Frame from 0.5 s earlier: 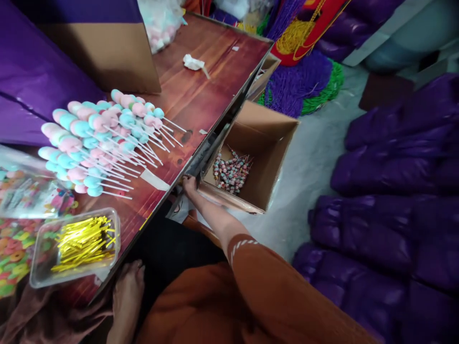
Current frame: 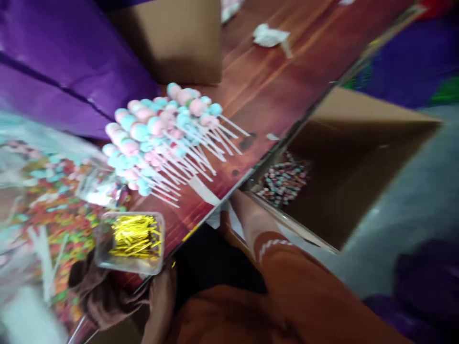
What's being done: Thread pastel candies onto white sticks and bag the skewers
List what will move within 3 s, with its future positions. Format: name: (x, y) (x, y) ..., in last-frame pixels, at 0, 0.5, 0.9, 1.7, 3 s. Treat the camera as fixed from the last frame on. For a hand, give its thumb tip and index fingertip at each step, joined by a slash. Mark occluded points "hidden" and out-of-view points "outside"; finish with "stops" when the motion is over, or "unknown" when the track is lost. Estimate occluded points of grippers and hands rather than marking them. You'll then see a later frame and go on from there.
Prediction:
left hand: (170, 266)/(174, 261) (175, 288)/(179, 297) (110, 259)/(127, 242) (109, 190)/(107, 185) (71, 302)/(85, 291)

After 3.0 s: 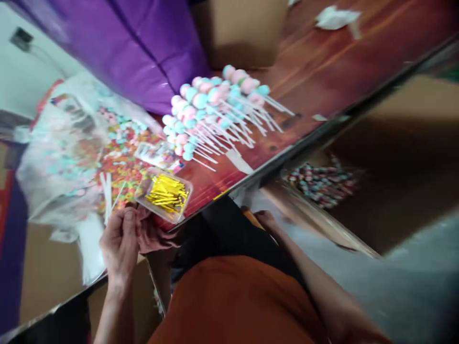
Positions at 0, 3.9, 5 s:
brown cloth: (152, 234) (261, 238) hidden
left hand: (132, 213)/(138, 214) (118, 260)/(125, 263) (98, 235)/(103, 228)
right hand: (245, 209)/(248, 208) (252, 215)/(254, 219) unknown

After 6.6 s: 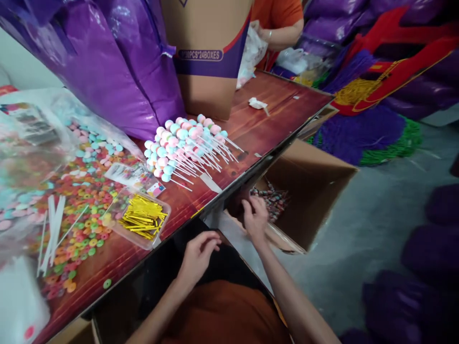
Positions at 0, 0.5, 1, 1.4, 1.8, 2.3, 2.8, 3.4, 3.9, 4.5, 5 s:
clear tray of gold twist ties: (139, 217) (139, 217) (142, 219) (126, 235) (122, 239) (70, 255) stops
printed clear candy bag: (151, 188) (151, 188) (151, 188) (151, 188) (151, 188) (140, 194) (148, 202) (127, 212) (116, 203) (111, 199) (105, 205)
pastel candy skewer: hidden hidden hidden hidden hidden hidden hidden hidden hidden (135, 195) (135, 208)
left hand: (215, 239)/(219, 238) (144, 259)/(152, 256) (126, 199)/(126, 189) (105, 222)/(121, 210) (108, 217)/(122, 211) (127, 197)/(141, 195) (138, 203)/(141, 201) (99, 210)/(109, 211) (88, 202)/(94, 205) (87, 200)/(96, 203) (79, 201)/(96, 205)

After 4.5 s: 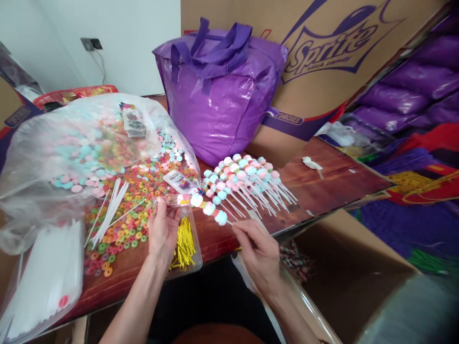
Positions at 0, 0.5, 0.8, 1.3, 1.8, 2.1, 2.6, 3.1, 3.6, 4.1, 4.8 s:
pastel candy skewer: (209, 208) (204, 220) (202, 219) (197, 224) (191, 219) (189, 219) (188, 218) (184, 218) stops
left hand: (162, 194)/(166, 200) (167, 196)/(168, 202) (166, 197)/(167, 203) (164, 198)/(164, 203) (176, 201)/(181, 202) (178, 202)/(180, 203) (174, 199)/(182, 202) (173, 199)/(182, 204) (183, 203)/(188, 209) (189, 210)/(192, 212) (185, 207)/(190, 211)
right hand: (237, 229)/(230, 231) (235, 236)/(229, 241) (230, 235)/(228, 244) (225, 240)/(224, 253) (215, 239)/(213, 248) (215, 238)/(213, 249) (208, 242)/(204, 249) (201, 246)/(194, 251) (210, 242)/(200, 235) (204, 241)/(196, 233) (203, 240)/(198, 227)

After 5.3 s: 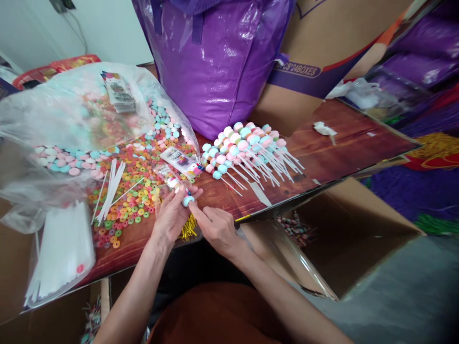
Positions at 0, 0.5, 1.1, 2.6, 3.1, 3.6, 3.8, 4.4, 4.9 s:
printed clear candy bag: (175, 184) (176, 184) (180, 186) (173, 181) (149, 184) (154, 182) (156, 176) (166, 175) (181, 178)
pastel candy skewer: (180, 191) (182, 190) (182, 189) (174, 181) (151, 186) (154, 182) (156, 176) (166, 176) (181, 179)
left hand: (186, 185)/(188, 188) (181, 182)/(187, 186) (188, 185)/(192, 186) (197, 192)/(204, 191) (168, 200)/(172, 203) (160, 195)/(158, 200) (163, 193)/(165, 195) (168, 195)/(161, 196) (177, 199)/(172, 199)
right hand: (198, 212)/(189, 202) (203, 209)/(196, 198) (201, 206)/(197, 198) (197, 207)/(196, 219) (174, 207)/(179, 226) (196, 204)/(192, 205) (199, 199)/(198, 199) (200, 196)/(197, 200) (182, 199)/(181, 206)

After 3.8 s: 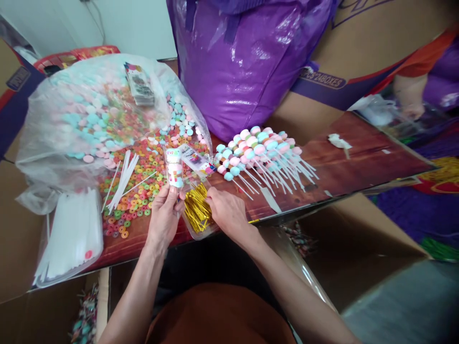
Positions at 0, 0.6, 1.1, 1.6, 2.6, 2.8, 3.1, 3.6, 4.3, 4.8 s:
printed clear candy bag: (174, 170) (183, 170) (199, 175) (204, 174) (216, 174) (213, 174) (221, 175) (219, 234) (296, 216) hidden
pastel candy skewer: (174, 170) (183, 171) (198, 176) (204, 175) (215, 176) (212, 176) (221, 177) (219, 234) (296, 216) hidden
gold twist tie: hidden hidden (194, 196) (199, 195) (208, 197) (211, 196) (214, 199) (236, 201) (287, 243) hidden
left hand: (180, 188)/(180, 190) (185, 190)/(176, 191) (193, 195)/(187, 195) (200, 190)/(195, 199) (211, 197)/(206, 201) (211, 197)/(204, 201) (218, 200)/(210, 200) (210, 188)/(231, 202) (246, 199)/(244, 202) (205, 159)/(204, 162)
right hand: (211, 198)/(209, 198) (212, 195)/(208, 199) (197, 196)/(195, 203) (203, 196)/(203, 202) (209, 195)/(215, 205) (221, 199)/(216, 200) (222, 204)/(213, 203) (240, 202)/(236, 208) (295, 244)/(290, 242) (284, 214)/(276, 214)

